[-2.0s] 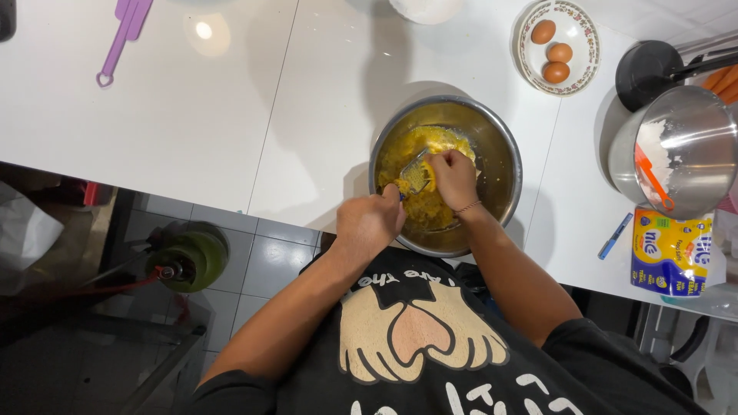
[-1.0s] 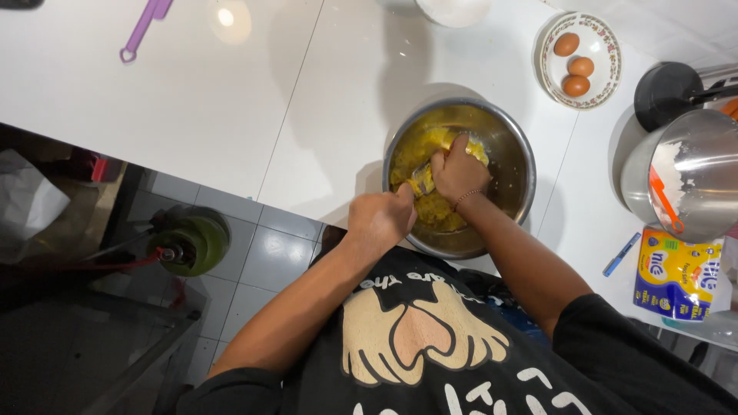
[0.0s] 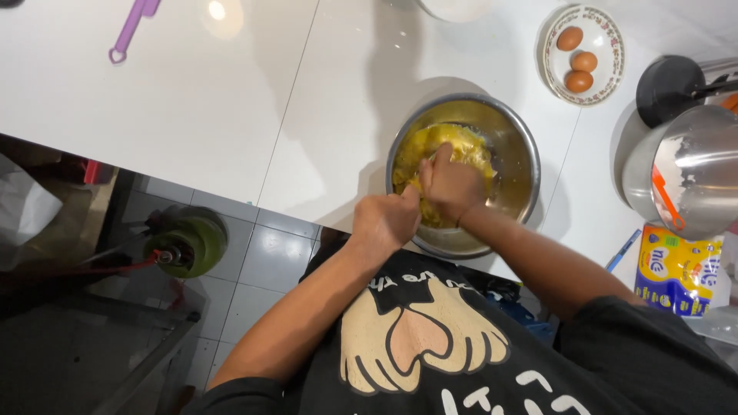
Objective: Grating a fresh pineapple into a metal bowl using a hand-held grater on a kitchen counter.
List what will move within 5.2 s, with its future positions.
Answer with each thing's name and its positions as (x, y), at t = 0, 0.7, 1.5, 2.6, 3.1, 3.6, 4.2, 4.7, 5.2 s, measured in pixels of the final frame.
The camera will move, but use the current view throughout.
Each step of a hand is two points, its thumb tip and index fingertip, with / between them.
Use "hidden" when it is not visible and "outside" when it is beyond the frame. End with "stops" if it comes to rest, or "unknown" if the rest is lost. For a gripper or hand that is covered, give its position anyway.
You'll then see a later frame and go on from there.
metal grater with blue handle: (421, 179) (420, 175) (423, 181) (434, 173) (429, 174) (421, 174) (423, 177) (435, 170) (438, 171)
pineapple piece: (438, 179) (437, 176) (448, 166) (466, 162) (443, 171) (439, 162) (448, 158) (492, 173) (470, 173)
left hand: (410, 218)/(406, 220) (406, 211)/(404, 215) (400, 212)/(401, 215) (409, 208)/(401, 211) (410, 203)/(400, 211) (405, 202)/(402, 215) (405, 201)/(399, 210) (408, 201)/(397, 205) (412, 203)/(400, 205)
right hand: (427, 160)/(447, 160) (431, 160)/(447, 155) (426, 160)/(445, 150) (471, 143)/(469, 153) (438, 158)/(444, 163) (425, 156)/(442, 156) (435, 149)/(452, 146) (509, 163)/(487, 163) (458, 188)/(476, 155)

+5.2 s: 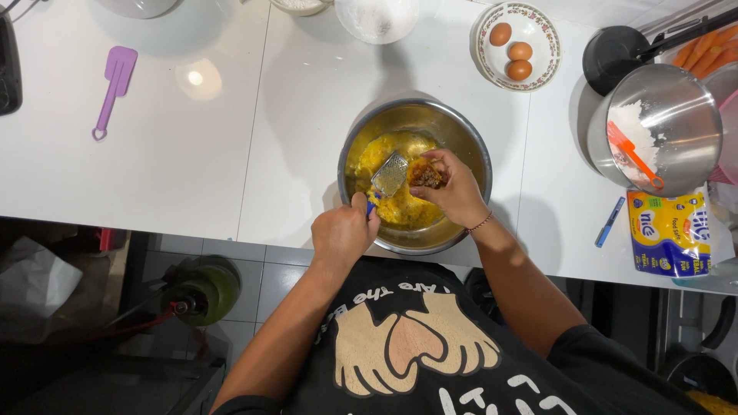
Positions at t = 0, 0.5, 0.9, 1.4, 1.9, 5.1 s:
pineapple piece: (423, 174) (418, 166) (404, 171) (403, 170) (437, 165) (566, 307)
left hand: (371, 212)/(360, 216) (371, 211)/(361, 217) (370, 210)/(362, 218) (374, 208)/(363, 215) (354, 174)/(346, 200) (405, 264)/(395, 269)
right hand: (414, 190)/(426, 156) (406, 172)/(411, 162) (395, 173)/(396, 168) (396, 168)/(398, 159) (427, 171)/(439, 152) (570, 315)/(567, 313)

